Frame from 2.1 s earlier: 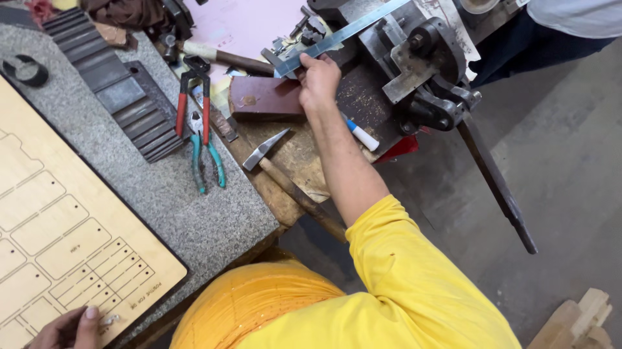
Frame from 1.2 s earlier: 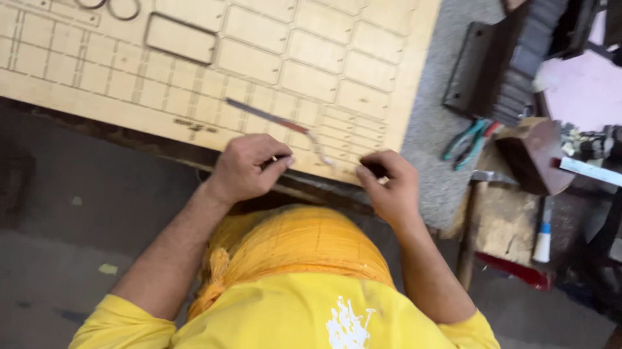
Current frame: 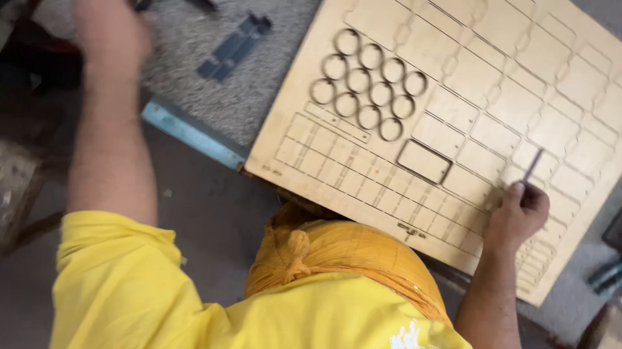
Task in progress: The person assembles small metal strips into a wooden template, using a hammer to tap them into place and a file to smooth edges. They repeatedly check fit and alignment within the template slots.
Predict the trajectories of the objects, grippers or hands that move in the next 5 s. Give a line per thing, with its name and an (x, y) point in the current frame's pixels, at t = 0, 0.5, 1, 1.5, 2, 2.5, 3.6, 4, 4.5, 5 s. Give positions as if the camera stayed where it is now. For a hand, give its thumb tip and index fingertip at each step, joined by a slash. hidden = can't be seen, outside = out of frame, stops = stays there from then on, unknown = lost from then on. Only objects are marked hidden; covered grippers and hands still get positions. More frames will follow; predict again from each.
thin file blade with orange handle and string: (527, 176) (584, 196) (609, 220) (592, 219) (583, 197) (563, 186) (569, 198) (553, 204) stops
wooden-handled hammer: (603, 328) (603, 328) (603, 328) (603, 328) (603, 328) (603, 328) (603, 328) (603, 328) (577, 251) outside
L-shaped bent steel strip: hidden (347, 39) (458, 91) (548, 133) (536, 172) (534, 171) (540, 180) (552, 168) outside outside
L-shaped bent steel strip: hidden (385, 32) (500, 95) (588, 144) hidden hidden outside stops
left hand: (142, 14)/outside (354, 62)/(353, 46) unknown
right hand: (517, 180)/(518, 181) (559, 200)/(557, 200) (580, 224)/(580, 225) (569, 224)/(571, 224) (558, 205)/(558, 205) (540, 192)/(536, 187) (549, 206)/(547, 199) (570, 241)/(592, 235) (546, 275)/(558, 279) outside

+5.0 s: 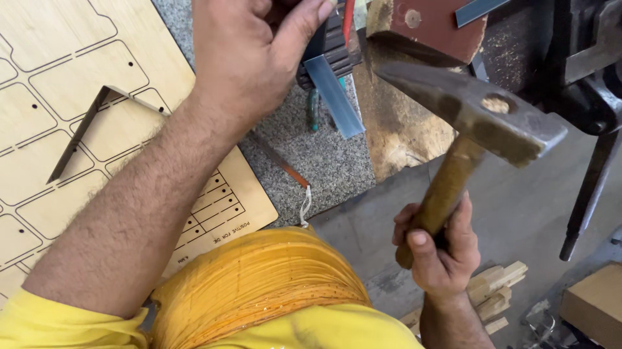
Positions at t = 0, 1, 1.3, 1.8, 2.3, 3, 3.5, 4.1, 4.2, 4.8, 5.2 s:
wooden-handled hammer: (459, 165) (400, 173) (380, 146) (400, 150) (387, 137) (391, 121) (357, 148) stops
L-shaped bent steel strip: (315, 56) (308, 63) (310, 52) (320, 50) (318, 51) (198, 180) (191, 186) (216, 152) (218, 152) (223, 154) (226, 155)
left hand: (316, 6)/outside (315, 8)/(313, 5) (311, 5)/(317, 2) (323, 2)/(322, 8) (319, 2)/(317, 4) (180, 194)/(172, 187) (165, 215)/(148, 194) (186, 167)/(194, 159) (188, 168)/(191, 163) (193, 170)/(188, 170) (198, 166)/(198, 168)
right hand: (416, 231)/(451, 189) (375, 228)/(415, 186) (372, 215)/(402, 174) (378, 206)/(412, 162) (378, 207)/(412, 164) (396, 156)/(413, 133) (346, 172)/(351, 157) (318, 174)/(319, 163) (317, 173)/(318, 163) (294, 180)/(294, 168) (253, 196)/(252, 180)

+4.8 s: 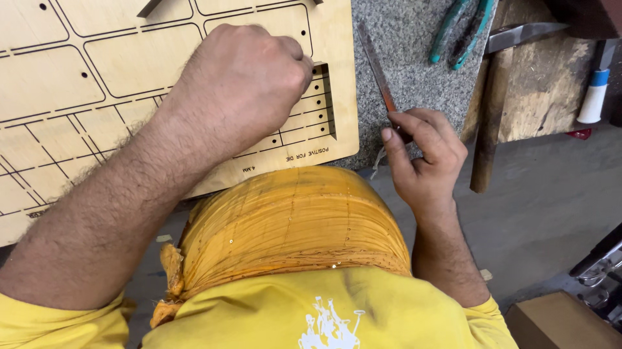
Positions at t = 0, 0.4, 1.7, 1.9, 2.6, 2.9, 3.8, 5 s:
thin file blade with orange handle and string: (377, 72) (377, 72) (379, 76) (365, 75) (435, 133) (424, 146) (335, 139) hidden
L-shaped bent steel strip: (322, 69) (324, 71) (299, 107) (296, 110) (295, 101) (297, 103) (302, 110) (310, 117)
left hand: (279, 77)/(273, 75) (286, 74)/(284, 76) (279, 93)/(282, 86) (284, 95)/(284, 90) (288, 91)/(284, 94) (291, 90)/(287, 94) (285, 93)/(289, 98) (292, 102)/(295, 100)
right hand: (386, 127)/(394, 113) (339, 131)/(345, 112) (371, 89)/(394, 75) (367, 82)/(380, 83) (431, 137)/(421, 131) (422, 148)/(410, 151) (346, 167)/(341, 137) (340, 169)/(327, 127)

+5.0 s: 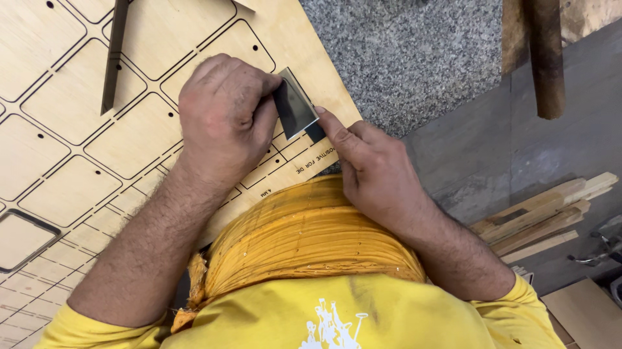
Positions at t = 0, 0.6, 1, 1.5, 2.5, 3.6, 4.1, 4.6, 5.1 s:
thin file blade with orange handle and string: hidden hidden hidden hidden (390, 94) (400, 94) (403, 91) stops
L-shaped bent steel strip: (294, 101) (302, 99) (299, 104) (279, 98) (276, 91) (280, 88) stops
left hand: (271, 88)/(270, 87) (275, 89)/(271, 89) (274, 89)/(270, 88) (274, 113)/(264, 106) (233, 135)/(216, 115) (233, 127)/(216, 119) stops
right hand: (345, 150)/(318, 108) (343, 149)/(325, 111) (332, 167)/(305, 126) (347, 130)/(370, 97) (338, 96)/(359, 86) (350, 94)/(370, 87) (353, 93)/(372, 93) stops

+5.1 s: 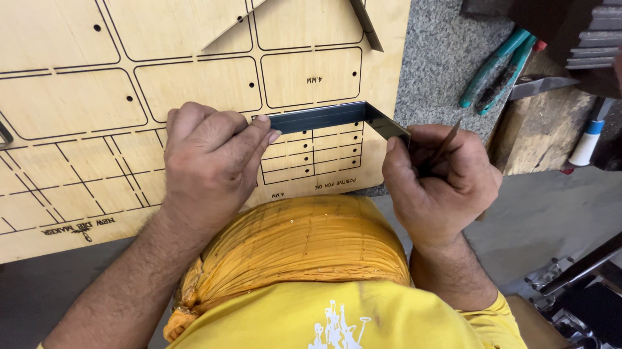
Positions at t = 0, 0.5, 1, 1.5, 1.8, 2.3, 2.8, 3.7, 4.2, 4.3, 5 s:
thin file blade with orange handle and string: (443, 146) (442, 146) (376, 182) (342, 119) (339, 118) (340, 118) hidden hidden hidden hidden (287, 122)
L-shaped bent steel strip: (343, 113) (342, 115) (344, 115) (344, 114) (343, 111) (342, 115) (342, 114) (347, 111) (335, 114) (334, 113) (329, 117)
left hand: (276, 129)/(266, 124) (275, 134)/(267, 122) (278, 134)/(270, 125) (277, 135)/(271, 125) (303, 168)/(316, 126) (312, 180)/(316, 130) (313, 181)/(313, 135) (305, 169)/(317, 123) (267, 146)/(259, 121) (269, 136)/(262, 119) (269, 130)/(264, 125)
right hand: (398, 137)/(415, 142) (398, 137)/(416, 142) (388, 198)/(386, 167) (361, 161)/(345, 113) (360, 163)/(345, 112) (365, 164)/(349, 114) (368, 162)/(349, 110) (357, 157)/(350, 111) (360, 165)/(345, 115) (360, 163)/(344, 115) (320, 161)/(291, 116)

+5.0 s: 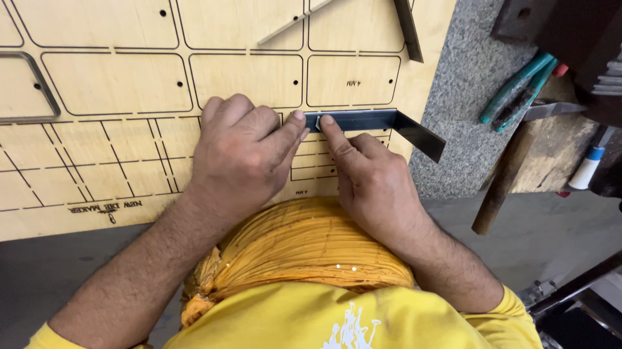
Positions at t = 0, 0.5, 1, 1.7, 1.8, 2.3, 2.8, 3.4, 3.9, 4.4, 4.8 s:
thin file blade with orange handle and string: (319, 123) (319, 123) (321, 123) (324, 173) (344, 194) (458, 244) (434, 18) (363, 184) (350, 217) (345, 220) (345, 221)
L-shaped bent steel strip: (364, 120) (364, 120) (366, 121) (371, 129) (372, 126) (360, 74) outside (115, 15) hidden hidden hidden
L-shaped bent steel strip: (319, 7) (319, 7) (319, 7) (319, 7) (319, 7) (319, 7) outside (329, 133) (294, 173) stops
left hand: (303, 128)/(299, 123) (306, 131)/(300, 123) (306, 129)/(300, 125) (311, 135)/(303, 120) (305, 134)/(298, 115) (246, 117)/(241, 104) (132, 44)/(115, 38) (314, 103)/(311, 73) (293, 150)/(283, 113) stops
right hand: (345, 164)/(324, 117) (348, 166)/(326, 116) (352, 169)/(327, 115) (348, 204)/(330, 163) (354, 215)/(348, 177) (430, 236)/(432, 212) (415, 42)/(429, 28) (355, 187)/(355, 162) (350, 203)/(335, 178) (346, 199)/(335, 179) (343, 198)/(337, 181)

